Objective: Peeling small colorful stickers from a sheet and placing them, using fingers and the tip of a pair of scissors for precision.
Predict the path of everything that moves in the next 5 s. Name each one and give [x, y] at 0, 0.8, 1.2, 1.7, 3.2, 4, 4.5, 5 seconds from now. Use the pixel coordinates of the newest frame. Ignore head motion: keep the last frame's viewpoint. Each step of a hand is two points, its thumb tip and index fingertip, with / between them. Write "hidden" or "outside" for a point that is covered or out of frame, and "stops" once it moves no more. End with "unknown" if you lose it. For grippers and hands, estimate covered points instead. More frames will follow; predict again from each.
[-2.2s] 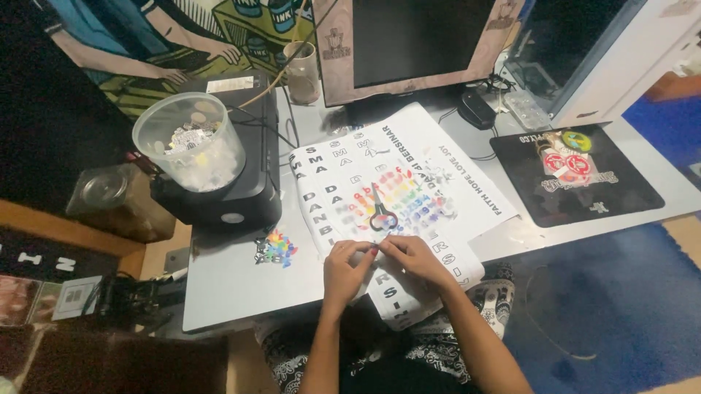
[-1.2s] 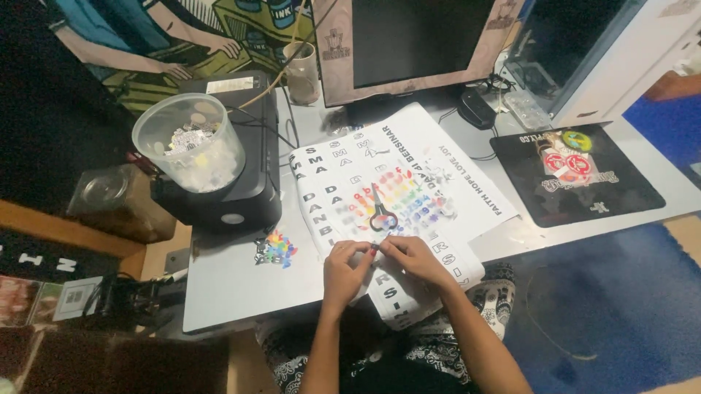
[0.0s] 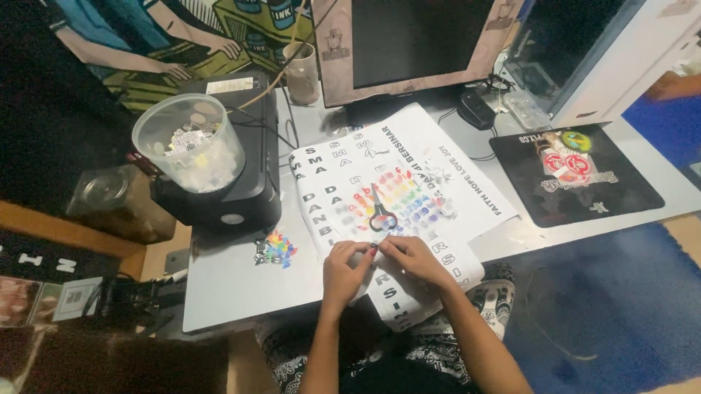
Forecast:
right hand: [378, 242]/[387, 260] [378, 243]/[389, 260] [377, 243]/[387, 260] [378, 244]/[385, 261] [382, 240]/[388, 258] [377, 253]/[377, 249] stops

